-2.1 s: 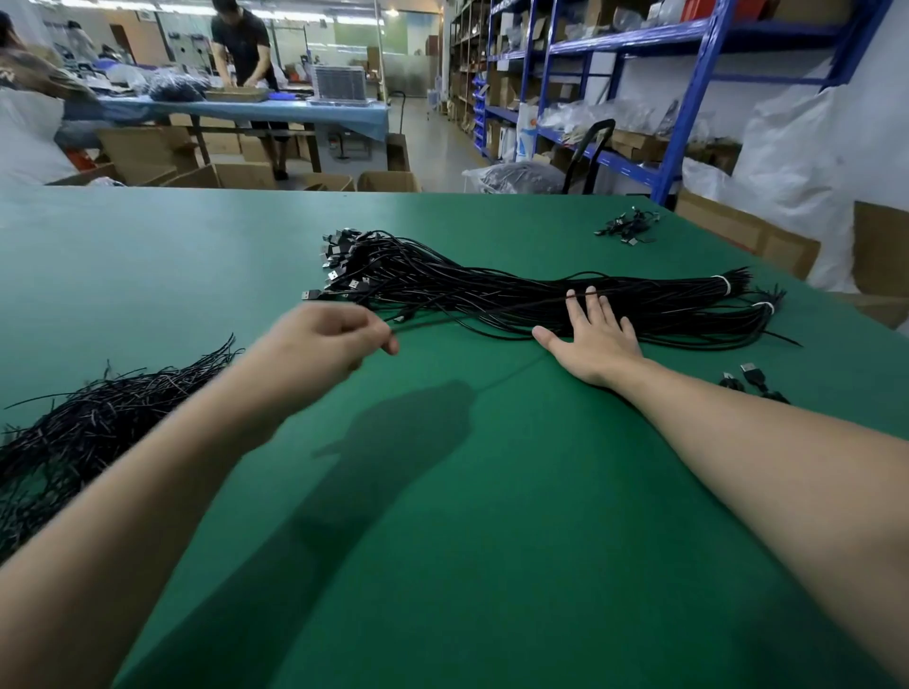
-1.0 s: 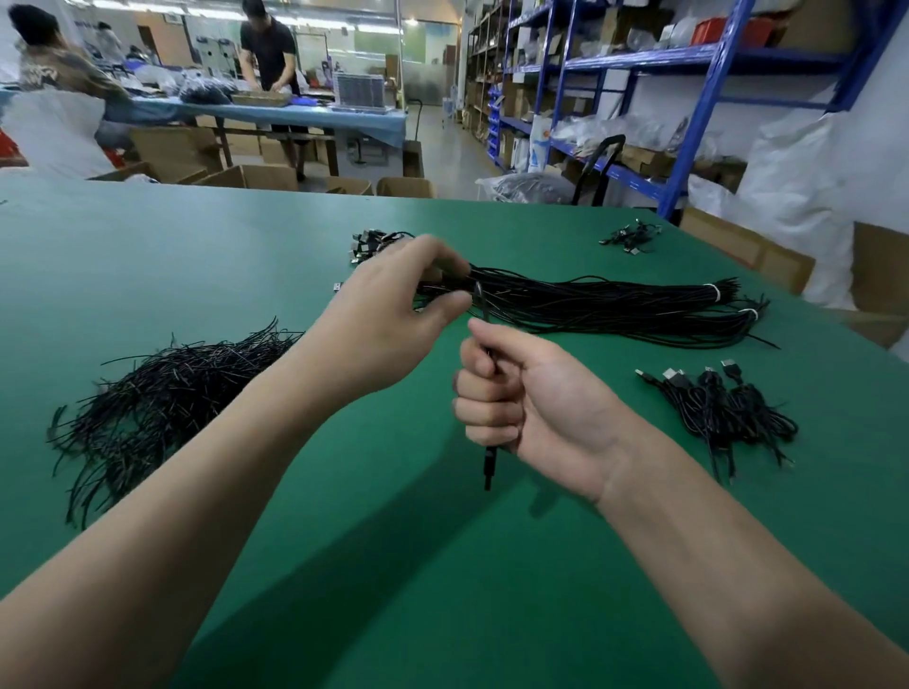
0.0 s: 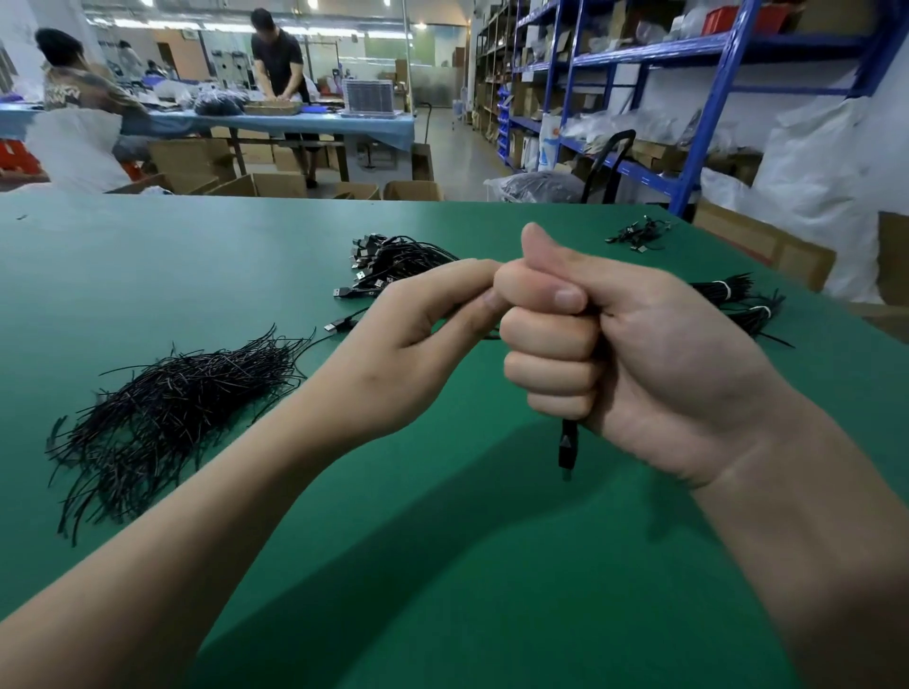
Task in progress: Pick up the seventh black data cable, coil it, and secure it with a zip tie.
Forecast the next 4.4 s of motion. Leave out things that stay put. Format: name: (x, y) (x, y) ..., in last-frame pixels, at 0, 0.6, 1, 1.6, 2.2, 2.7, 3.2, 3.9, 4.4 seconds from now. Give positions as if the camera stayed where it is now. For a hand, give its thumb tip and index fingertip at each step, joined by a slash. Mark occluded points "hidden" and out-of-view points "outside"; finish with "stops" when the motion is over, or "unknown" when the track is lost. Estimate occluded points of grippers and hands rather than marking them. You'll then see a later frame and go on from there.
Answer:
black USB data cable: (575, 372) (578, 361) (524, 307) (566, 349) (517, 298) (536, 347) (576, 329) (496, 357) (528, 408)
left hand: (503, 289)/(536, 305) (541, 378)/(545, 403) (518, 335)/(477, 376) (512, 332)/(538, 364) (532, 353)/(494, 387) (471, 280)/(489, 310) (536, 383)/(546, 404) (506, 362)/(506, 317) (520, 401)/(499, 384)
right hand: (531, 228)/(582, 304) (587, 222)/(581, 275) (499, 292)/(503, 366) (548, 215)/(551, 274) (499, 290)/(515, 368) (512, 269)/(550, 338) (571, 239)/(550, 297) (482, 398)/(509, 398) (506, 422)/(492, 460)

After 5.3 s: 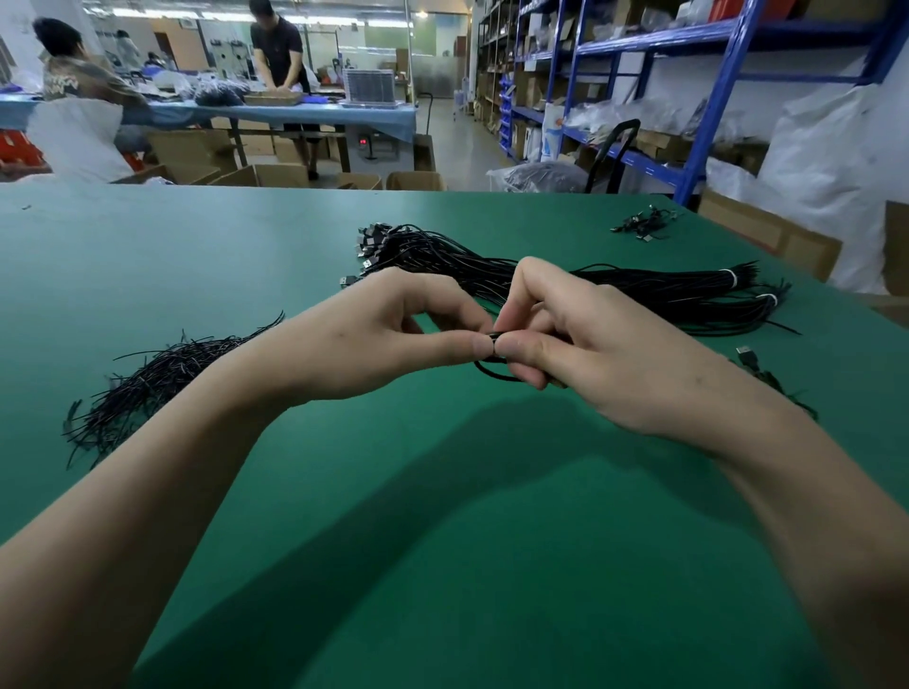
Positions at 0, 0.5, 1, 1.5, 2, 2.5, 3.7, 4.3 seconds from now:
black USB data cable: (497, 355) (502, 360) (499, 262) (550, 283) (547, 286) (470, 314) (480, 330) (493, 324)
left hand: (492, 343)/(493, 353) (500, 341)/(486, 377) (485, 269)/(497, 299) (525, 323)/(541, 350) (509, 290)/(508, 261) (480, 308)/(508, 323) (471, 296)/(498, 318) (395, 290)/(403, 291)
right hand: (496, 341)/(510, 342) (498, 344)/(512, 341) (550, 235)/(504, 304) (532, 259)/(511, 304) (537, 283)/(528, 323) (467, 339)/(451, 370) (478, 315)/(465, 358) (487, 341)/(484, 369)

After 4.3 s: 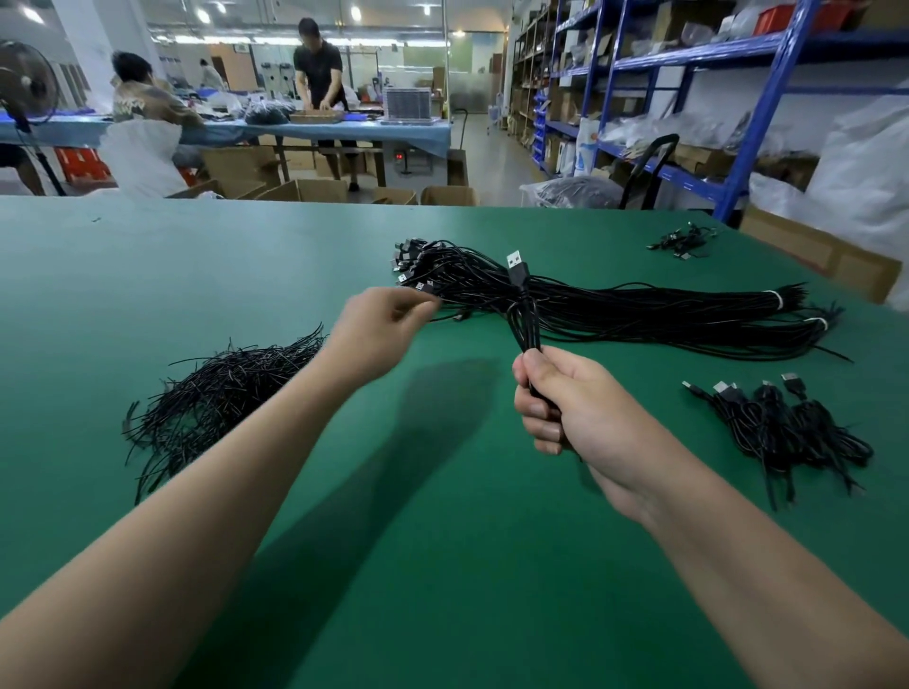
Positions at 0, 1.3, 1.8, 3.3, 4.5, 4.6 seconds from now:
black USB data cable: (530, 344) (509, 356) (505, 359) (482, 485) (491, 474) (489, 475)
thin black tie: hidden (354, 338) (362, 285) (502, 470) (489, 482) (484, 486)
left hand: (432, 306)/(440, 307) (341, 340)/(330, 345) (358, 284)/(359, 289) (470, 502)/(486, 505) (465, 511)/(483, 485) (466, 516)/(478, 486)
right hand: (523, 359)/(520, 388) (503, 368)/(504, 399) (500, 370)/(500, 401) (489, 503)/(490, 542) (493, 491)/(483, 542) (488, 491)/(475, 541)

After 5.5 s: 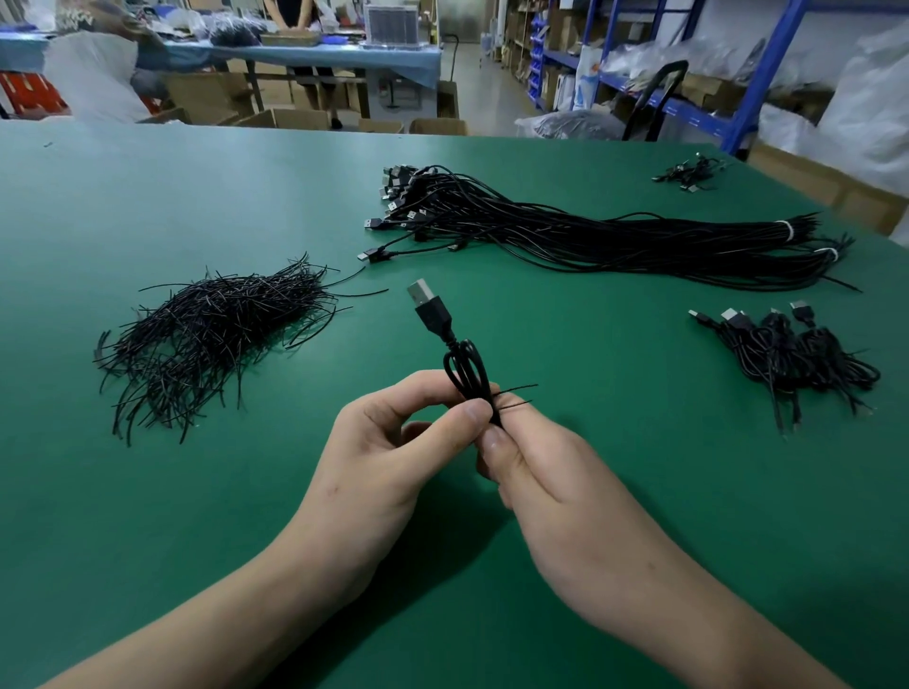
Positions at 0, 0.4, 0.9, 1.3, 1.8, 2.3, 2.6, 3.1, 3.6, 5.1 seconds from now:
black USB data cable: (476, 389) (486, 394) (471, 397) (470, 410) (477, 411) (475, 422) (472, 418) (474, 417) (499, 421) (517, 409)
thin black tie: (501, 401) (510, 409) (506, 416) (499, 412) (503, 411) (497, 423) (498, 421) (492, 422) (511, 428) (517, 399)
left hand: (482, 415)/(498, 403) (497, 423)/(512, 413) (489, 416)/(503, 414) (484, 410)/(499, 415) (492, 409)/(508, 425) (493, 422)/(504, 422) (489, 429)/(503, 440) (496, 420)/(482, 419) (501, 419)/(514, 367) (497, 401)/(494, 374)
right hand: (481, 425)/(430, 401) (482, 430)/(457, 454) (473, 439)/(460, 471) (506, 403)/(501, 437) (510, 395)/(519, 445) (496, 411)/(521, 457) (506, 395)/(482, 445) (500, 406)/(488, 461) (509, 409)/(491, 448) (536, 375)/(554, 438)

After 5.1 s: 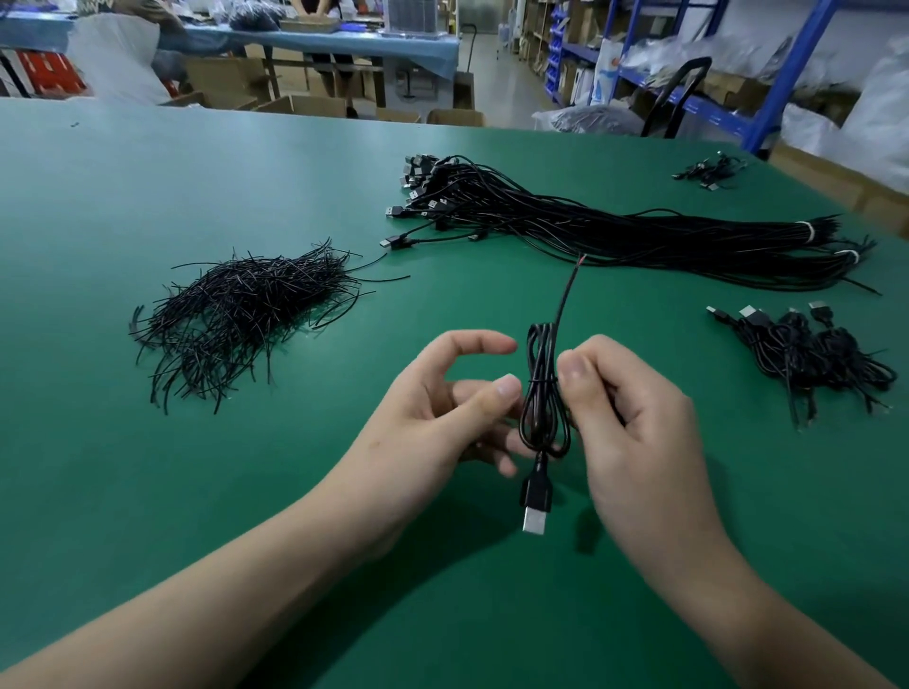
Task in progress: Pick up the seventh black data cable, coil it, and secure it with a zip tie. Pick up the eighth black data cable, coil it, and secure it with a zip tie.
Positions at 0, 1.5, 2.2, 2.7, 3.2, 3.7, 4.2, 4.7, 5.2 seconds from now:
black USB data cable: (544, 391) (519, 401) (536, 401) (519, 393) (498, 392) (608, 342) (773, 334) (779, 322) (779, 322)
thin black tie: (544, 381) (533, 403) (537, 388) (531, 393) (524, 394) (608, 348) hidden hidden hidden
black USB data cable: hidden hidden hidden hidden hidden hidden hidden (449, 231) (470, 237)
left hand: (525, 382)/(520, 358) (538, 413)/(521, 397) (511, 407)/(525, 352) (535, 380)/(522, 428) (515, 377)/(513, 419) (503, 372)/(520, 396) (514, 394)/(524, 404) (473, 262)/(471, 295) (469, 246)/(453, 232)
right hand: (564, 358)/(578, 420) (534, 377)/(536, 432) (550, 364)/(551, 421) (546, 375)/(557, 436) (537, 376)/(541, 433) (607, 364)/(632, 371) (749, 342)/(785, 338) (552, 320)/(571, 297) (550, 316)/(566, 278)

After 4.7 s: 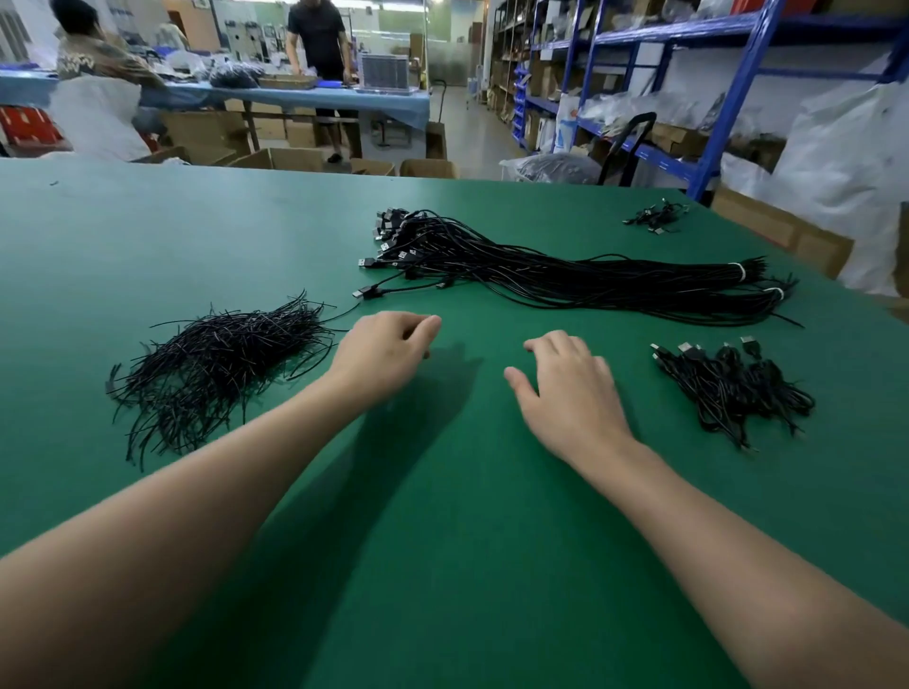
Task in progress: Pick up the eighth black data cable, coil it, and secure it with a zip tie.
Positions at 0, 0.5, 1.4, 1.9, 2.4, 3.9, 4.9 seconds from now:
black USB data cable: (412, 287) (436, 286) (473, 276) (500, 291) (430, 228) (502, 253) (602, 273)
left hand: (435, 315)/(435, 343) (435, 295)/(420, 282) (457, 261)/(466, 283) (474, 288)/(475, 323) (392, 212)/(401, 249) (492, 243)/(496, 240) (557, 298)/(545, 317)
right hand: (509, 365)/(527, 342) (507, 362)/(521, 326) (540, 329)/(586, 283) (541, 298)/(578, 263) (581, 290)/(595, 263) (507, 268)/(532, 313) (621, 170)/(623, 190)

